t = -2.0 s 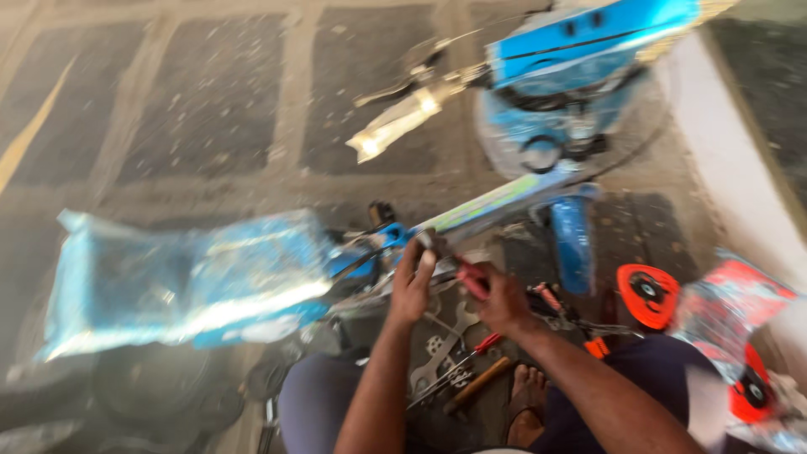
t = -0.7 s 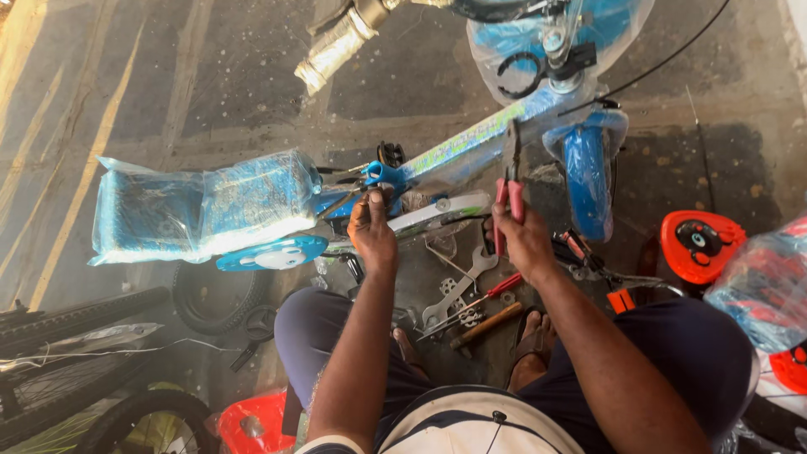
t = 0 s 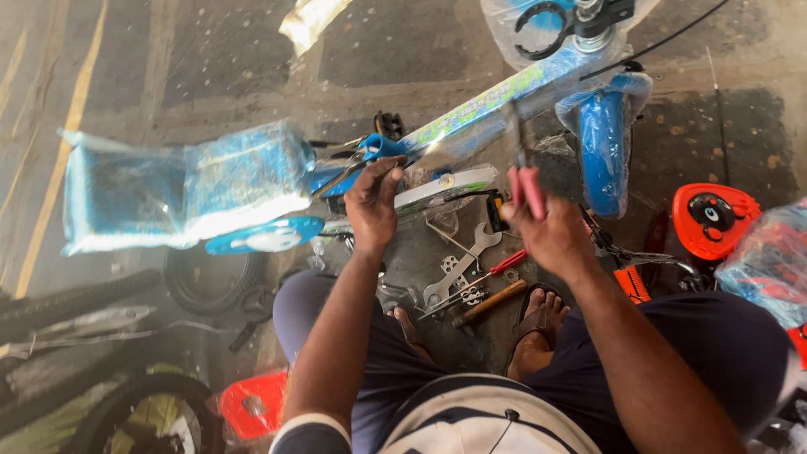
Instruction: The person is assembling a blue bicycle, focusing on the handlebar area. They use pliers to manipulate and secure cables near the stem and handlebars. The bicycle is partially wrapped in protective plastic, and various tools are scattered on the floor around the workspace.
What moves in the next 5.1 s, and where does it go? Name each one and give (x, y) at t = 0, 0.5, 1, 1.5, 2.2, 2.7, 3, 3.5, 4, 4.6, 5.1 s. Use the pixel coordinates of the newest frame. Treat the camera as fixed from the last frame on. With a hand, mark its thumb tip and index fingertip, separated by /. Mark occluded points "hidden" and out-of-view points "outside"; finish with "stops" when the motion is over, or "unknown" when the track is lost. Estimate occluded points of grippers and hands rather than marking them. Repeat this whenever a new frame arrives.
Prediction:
pink-handled pliers: (523, 170) (467, 206) (466, 207) (466, 206) (478, 209) (440, 243) (483, 233) (482, 240) (441, 236) (462, 235) (449, 261)
left hand: (397, 172)/(397, 163) (420, 170)/(420, 160) (415, 172)/(415, 163) (424, 174)/(424, 167) (393, 172)/(396, 160) (371, 168)/(374, 155) (367, 166)/(368, 149) (373, 168)/(375, 157) (376, 160)/(378, 152) (394, 169)/(398, 159) (391, 167)/(396, 158)
right hand: (504, 207)/(512, 186) (466, 241)/(465, 227) (466, 242)/(467, 218) (474, 241)/(480, 214) (476, 257)/(471, 229) (444, 270)/(454, 266) (474, 253)/(475, 250) (474, 262)/(481, 248) (442, 264)/(453, 255) (457, 265)/(464, 260) (441, 283)/(451, 274)

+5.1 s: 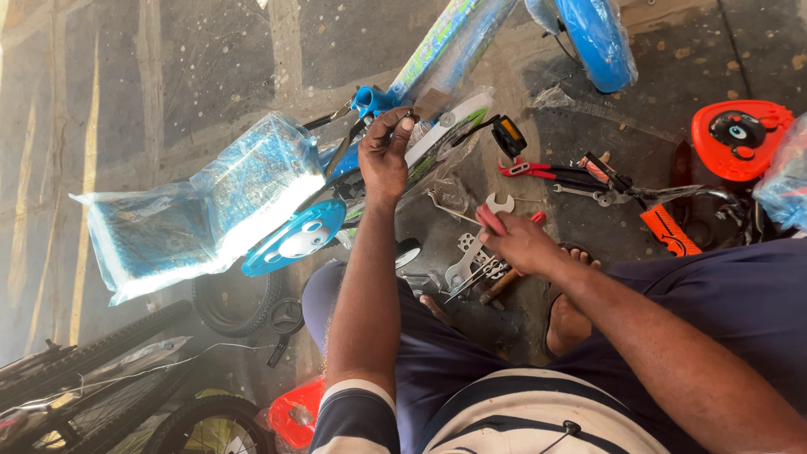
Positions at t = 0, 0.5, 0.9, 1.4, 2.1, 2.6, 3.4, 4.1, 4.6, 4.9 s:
pink-handled pliers: (484, 214) (474, 229) (471, 238) (478, 230) (478, 234) (479, 235) (498, 156) stops
left hand: (409, 123)/(411, 115) (404, 119)/(405, 111) (398, 116)/(400, 108) (392, 112)/(394, 102) (391, 112)/(393, 102) (393, 113)/(395, 103) (433, 116)/(431, 106) (440, 128)/(439, 120) (437, 129)/(436, 122) (434, 131)/(434, 124)
right hand: (481, 236)/(489, 229) (480, 255)/(490, 248) (477, 262)/(491, 258) (480, 256)/(493, 247) (480, 258)/(494, 253) (481, 259)/(495, 253) (497, 195)/(495, 172) (499, 191)/(507, 167) (497, 190)/(505, 145) (500, 189)/(505, 138)

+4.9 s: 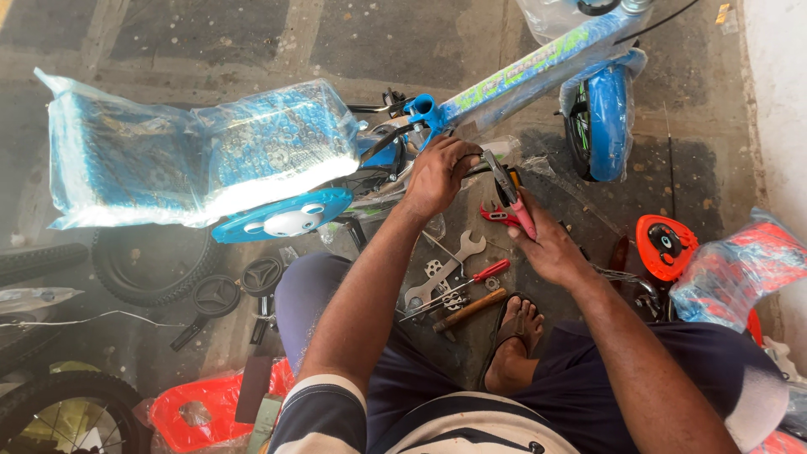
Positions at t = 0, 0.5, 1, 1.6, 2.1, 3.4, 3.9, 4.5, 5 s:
pink-handled pliers: (512, 198) (516, 195) (509, 208) (502, 182) (500, 184) (496, 191) (505, 197) (503, 205) (495, 196)
left hand: (477, 158)/(476, 152) (476, 155)/(474, 153) (478, 156)/(479, 146) (475, 153)/(474, 150) (475, 151)/(471, 162) (477, 157)/(472, 156) (471, 153)/(472, 152) (465, 157)/(465, 156) (465, 156)/(459, 157)
right hand: (507, 230)/(523, 187) (528, 215)/(543, 194) (509, 240)/(512, 227) (502, 214)/(493, 208) (499, 218)/(492, 204) (494, 223)/(489, 214) (503, 228)/(503, 212) (500, 233)/(516, 210) (511, 235)/(522, 210)

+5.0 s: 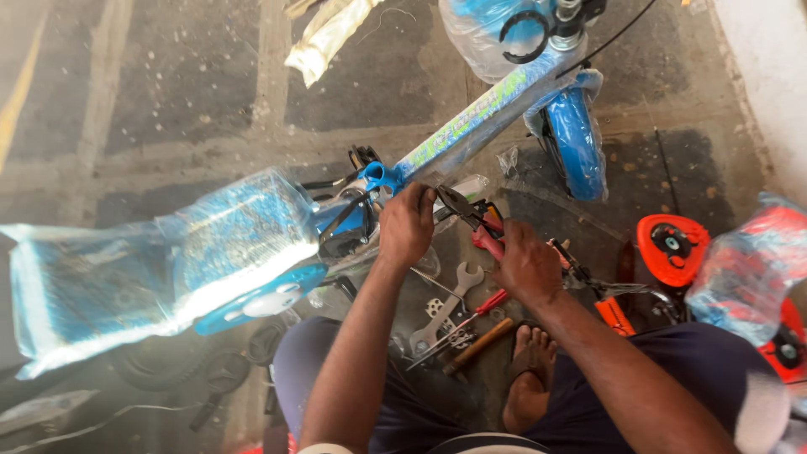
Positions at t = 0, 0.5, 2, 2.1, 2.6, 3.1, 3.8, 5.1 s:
pink-handled pliers: (474, 221) (475, 230) (487, 240) (485, 240) (491, 216) (495, 188) (488, 182) (540, 153)
left hand: (432, 191)/(428, 191) (433, 189)/(434, 185) (436, 205)/(437, 198) (437, 207)/(438, 201) (441, 207)/(446, 195) (444, 227)/(460, 213) (438, 233)/(453, 214) (444, 229)/(454, 220)
right hand: (497, 258)/(503, 231) (481, 271)/(480, 248) (491, 276)/(495, 258) (496, 275)/(494, 251) (494, 247)/(500, 216) (485, 214)/(493, 200) (474, 208)/(483, 199) (523, 187)/(527, 188)

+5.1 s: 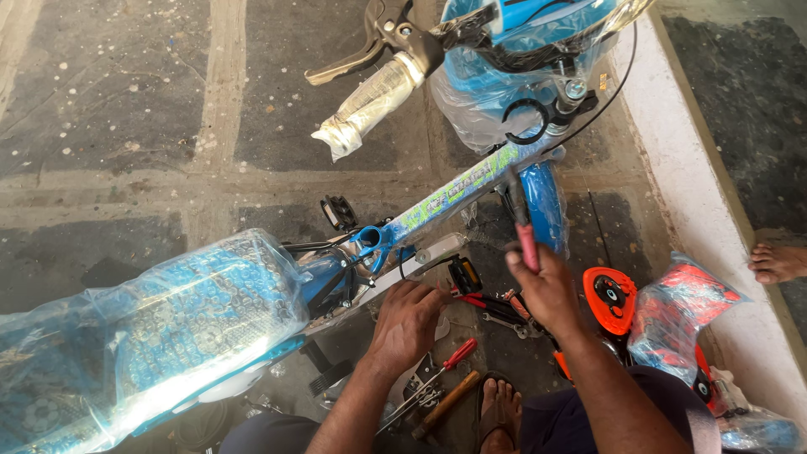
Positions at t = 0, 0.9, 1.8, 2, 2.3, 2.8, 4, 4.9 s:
pink-handled pliers: (523, 223) (477, 302) (490, 317) (483, 322) (484, 304) (504, 310) (447, 372) (434, 372)
blue children's bicycle: (386, 237) (386, 237) (386, 237) (386, 237) (386, 237) (386, 237) (386, 237) (355, 199)
black brake cable: (402, 265) (407, 262) (392, 259) (394, 254) (396, 255) (403, 262) (372, 301) hidden
left hand: (437, 305)/(449, 296) (416, 275)/(415, 264) (426, 291)/(428, 281) (426, 295)/(430, 284) (431, 293)/(433, 286) (438, 293)/(437, 284) (346, 326)/(331, 310) (228, 247)/(254, 199)
right hand: (509, 257)/(508, 255) (482, 335)/(484, 320) (503, 353)/(510, 338) (504, 361)/(507, 343) (524, 318)/(536, 317) (532, 340)/(543, 324) (467, 379)/(459, 368) (462, 382)/(450, 361)

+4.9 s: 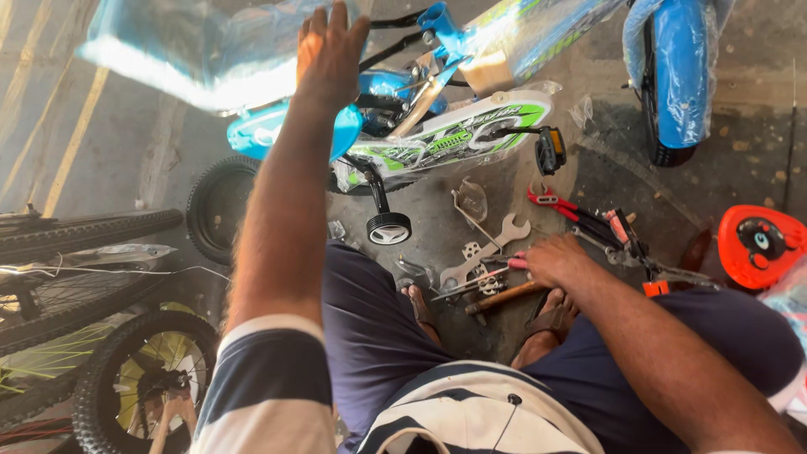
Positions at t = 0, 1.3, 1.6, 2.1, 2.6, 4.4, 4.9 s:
pink-handled pliers: (507, 261) (514, 260) (506, 260) (520, 259) (526, 251) hidden hidden
blue children's bicycle: (456, 57) (442, 16) (427, 12) (442, 29) (460, 48) hidden outside
left hand: (342, 67)/(363, 25) (345, 31)/outside (332, 33)/outside (346, 59)/(351, 45) (355, 80)/(357, 67) unknown
right hand: (532, 277)/(528, 259) (536, 277)/(542, 268) (527, 270)/(512, 258) (522, 266)/(529, 260) (529, 257)/(541, 253) (540, 241)/(558, 236) (540, 234)/(553, 226)

